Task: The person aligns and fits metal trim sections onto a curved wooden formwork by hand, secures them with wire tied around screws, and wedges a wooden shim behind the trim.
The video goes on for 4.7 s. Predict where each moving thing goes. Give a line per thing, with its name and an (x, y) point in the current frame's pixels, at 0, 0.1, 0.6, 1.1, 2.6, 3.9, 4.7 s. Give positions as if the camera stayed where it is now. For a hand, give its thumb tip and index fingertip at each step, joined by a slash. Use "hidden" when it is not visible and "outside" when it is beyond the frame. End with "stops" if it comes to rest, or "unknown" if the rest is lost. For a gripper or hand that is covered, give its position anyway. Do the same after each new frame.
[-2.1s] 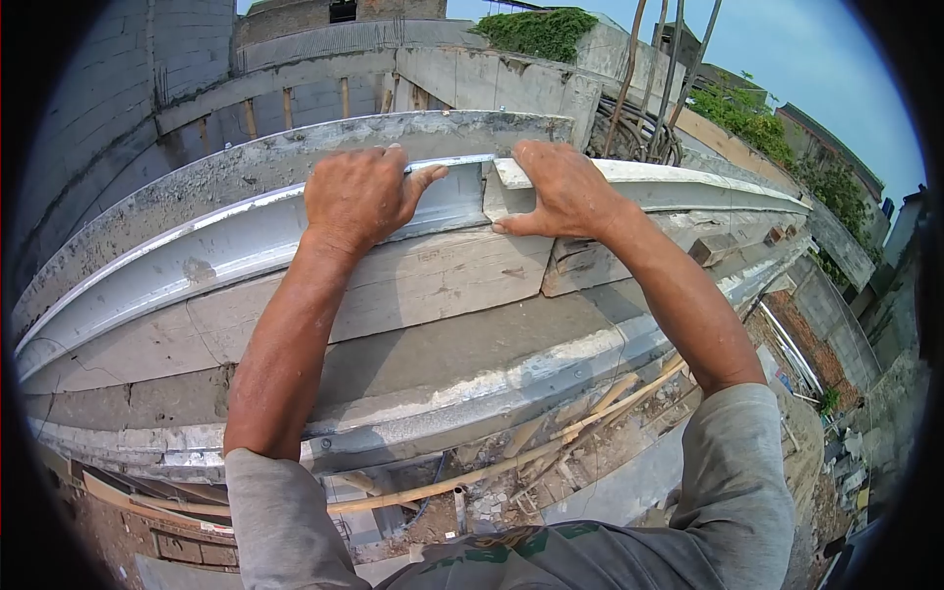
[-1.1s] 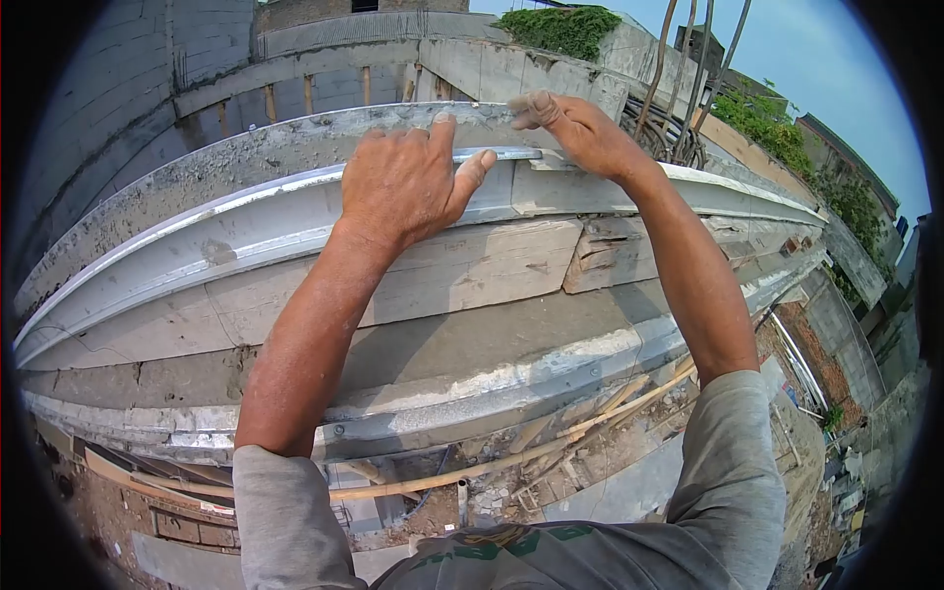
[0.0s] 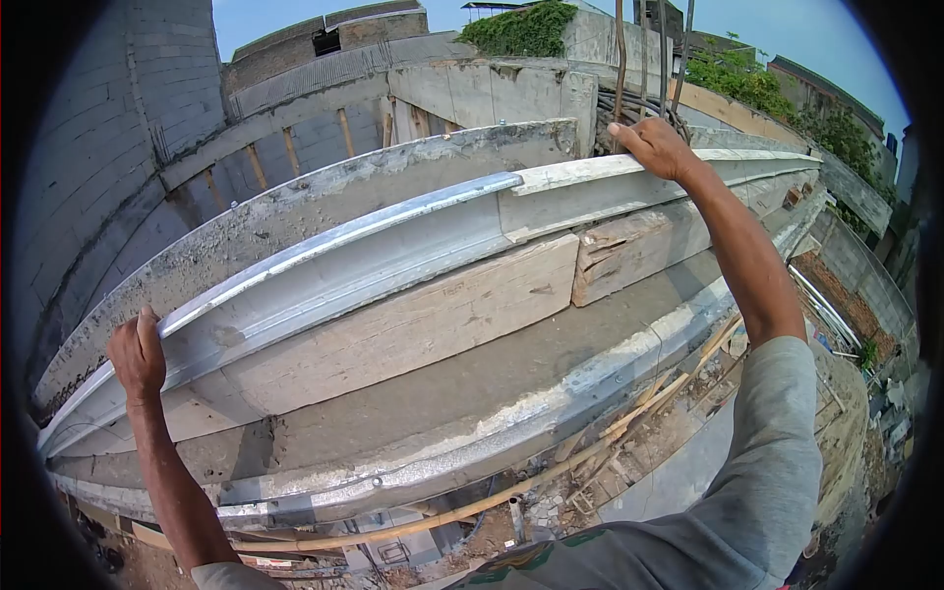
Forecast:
long silver metal channel: (265, 299) (265, 303) (334, 269) (339, 259) (175, 362) (152, 359) (118, 368)
left hand: (147, 318)/(149, 325) (143, 316)/(147, 325) (208, 272)/(205, 297) (229, 257)/(222, 289) (165, 454)/(149, 439) (130, 355)/(118, 383) (128, 351)/(114, 366)
right hand: (615, 122)/(644, 148) (615, 117)/(642, 148) (633, 103)/(608, 127) (616, 104)/(598, 124) (286, 305)/(299, 259) (262, 271)/(268, 263) (265, 249)/(265, 238)

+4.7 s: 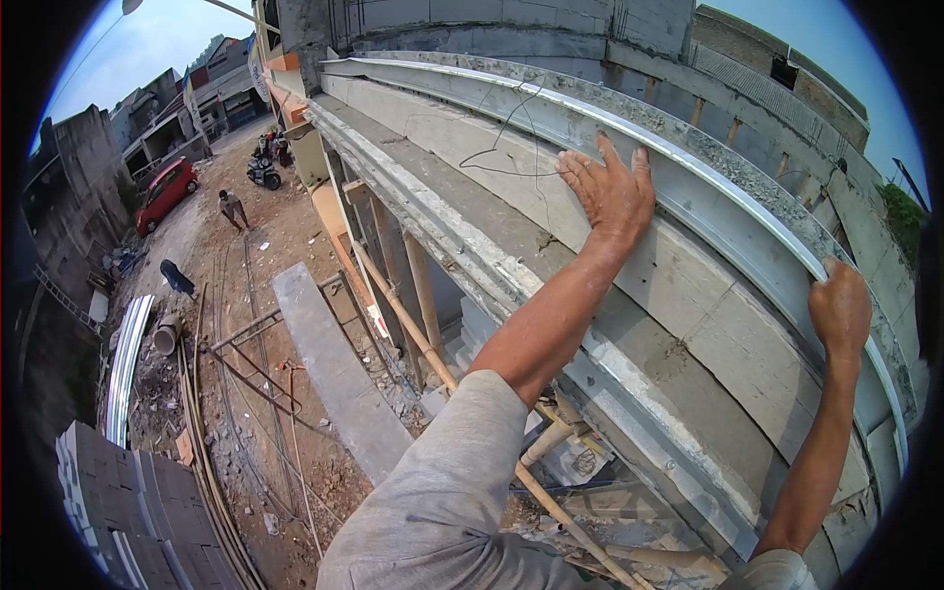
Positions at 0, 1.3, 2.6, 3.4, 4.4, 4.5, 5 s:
long silver metal channel: (642, 159) (630, 155) (755, 244) (821, 316) (874, 395) (875, 391) (877, 383)
left hand: (641, 156)/(594, 138) (642, 162)/(603, 126) (627, 156)/(614, 159) (887, 394)/(902, 320) unknown
right hand: (829, 284)/(828, 273) (822, 284)/(842, 303) (801, 308)/(816, 300) outside unknown

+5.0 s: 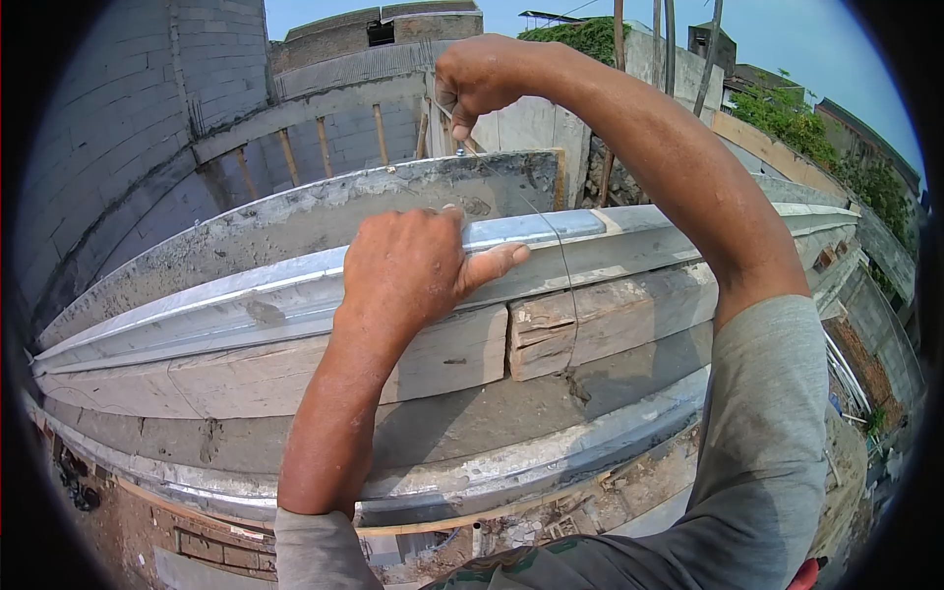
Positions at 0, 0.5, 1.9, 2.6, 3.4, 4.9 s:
long silver metal channel: (251, 302) (263, 306) (249, 312) (252, 314) (178, 343) (98, 357)
thin tie wire: (546, 221) (580, 233) (544, 225) (548, 217) (568, 220) hidden
left hand: (530, 261)/(438, 261) (524, 262)/(436, 256) (533, 281)/(443, 253) (536, 289)/(442, 255) (522, 301)/(433, 271) (139, 321)/(141, 305)
right hand: (462, 129)/(471, 112) (588, 59)/(646, 40) (489, 158)/(490, 154) (490, 144)/(489, 141) (494, 150)/(494, 147) (164, 221)/(166, 212)

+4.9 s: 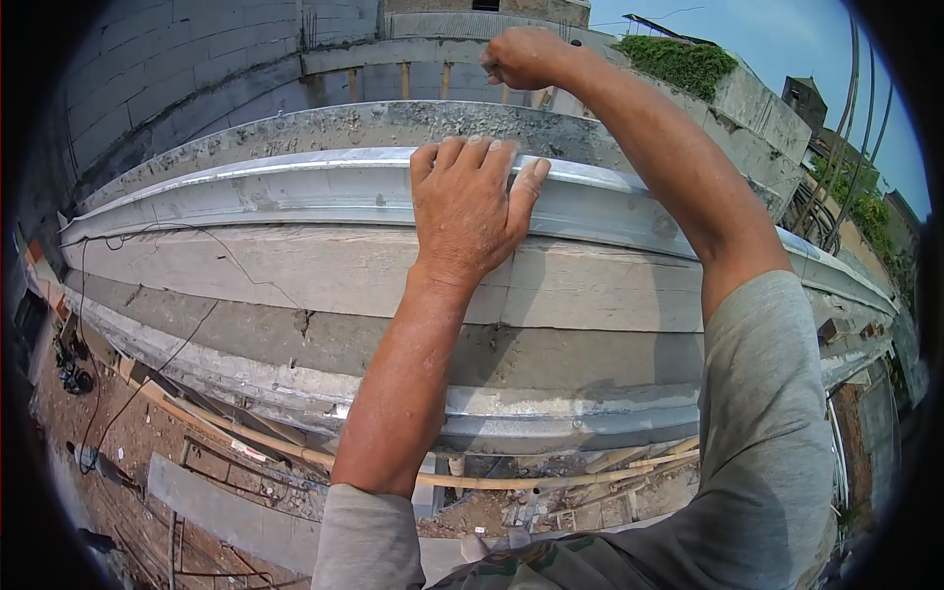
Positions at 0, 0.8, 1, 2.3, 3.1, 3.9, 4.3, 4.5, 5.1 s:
long silver metal channel: (391, 186) (340, 198) (331, 198) (390, 212) (390, 212) (351, 190) (363, 184) stops
thin tie wire: (510, 280) (493, 279) (494, 271) (479, 427) (648, 525) (541, 171) (552, 195) (549, 197) (538, 176)
left hand: (543, 172)/(509, 152) (509, 178)/(505, 148) (505, 180)/(499, 151) (437, 499)/(441, 483) (537, 138)/(474, 89) (524, 148)/(459, 182) (539, 187)/(469, 164) (541, 193)/(468, 168) (540, 176)/(463, 178)
right hand: (499, 81)/(499, 74) (479, 294)/(494, 291) (477, 291)/(486, 290) (427, 339)/(456, 296) outside outside (557, 105)/(567, 100) (581, 110)/(593, 110) (546, 126)/(554, 124)

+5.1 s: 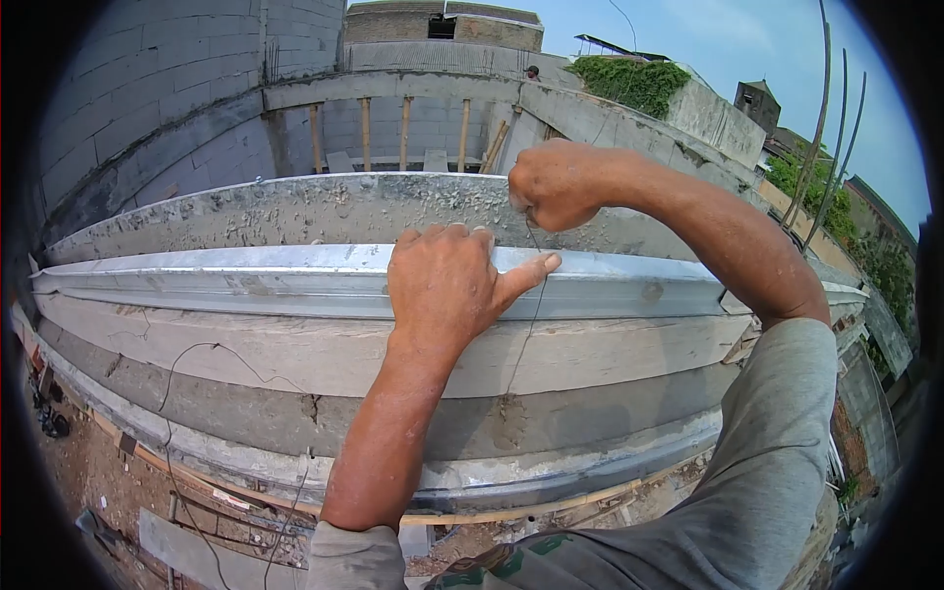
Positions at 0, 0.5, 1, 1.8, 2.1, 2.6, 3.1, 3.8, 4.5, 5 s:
long silver metal channel: (369, 282) (374, 278) (367, 281) (360, 283) (305, 289) (289, 277) (302, 275) (303, 270) (189, 310) (219, 291)
thin tie wire: (540, 258) (535, 264) (544, 264) (546, 247) (533, 325) stops
thin tie wire: (173, 369) (173, 369) (173, 369) (173, 369) (173, 369) (173, 369) (173, 369) (173, 369) (205, 345) (229, 244)
left hand: (554, 273)/(472, 268) (555, 298)/(473, 258) (555, 302)/(471, 260) (544, 321)/(475, 263) (536, 299)/(494, 241) (256, 506)/(247, 491) (211, 437)/(206, 422) (228, 395)/(220, 378) (177, 237)/(181, 238) (190, 237)/(180, 266)
right hand: (549, 209)/(558, 208) (538, 170)/(549, 169) (540, 208)/(558, 205) (600, 172)/(609, 168) (447, 198)/(462, 220) (392, 256)/(459, 241) (398, 297)/(458, 253) (340, 261)/(423, 243) (227, 332)/(220, 318) (225, 139)/(223, 144)

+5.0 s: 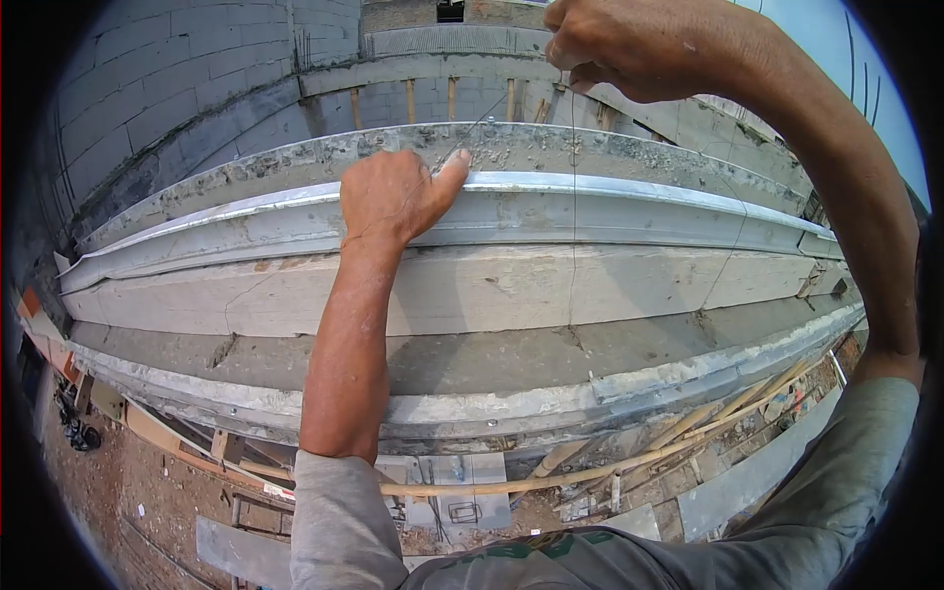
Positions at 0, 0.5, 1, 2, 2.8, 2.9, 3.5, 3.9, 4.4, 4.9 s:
long silver metal channel: (546, 209) (507, 207) (509, 208) (512, 209) (518, 207) (521, 208) (366, 194) (366, 194) (323, 202) (309, 215)
thin tie wire: (574, 162) (548, 190) (549, 193) (561, 187) (568, 187) (569, 188) (526, 275) hidden hidden hidden
thin tie wire: (288, 273) (288, 273) (288, 273) (288, 273) (288, 273) (288, 273) (288, 273) (238, 298) (261, 296) (264, 209)
left hand: (467, 155)/(415, 194) (435, 172)/(411, 200) (431, 174)/(413, 203) (430, 171)/(414, 197) (426, 170)/(410, 197) (426, 170)/(412, 196) (451, 177)/(431, 151) (252, 407)/(256, 396) (176, 213)/(184, 225) (174, 219)/(183, 224)
right hand: (581, 68)/(567, 71) (477, 125)/(503, 102) (466, 124)/(500, 119) (469, 115)/(472, 114) (483, 113)/(488, 112) (502, 119)/(507, 118) (512, 160)/(507, 147) (249, 334)/(211, 309) (233, 295)/(238, 292) (227, 119)/(237, 96)

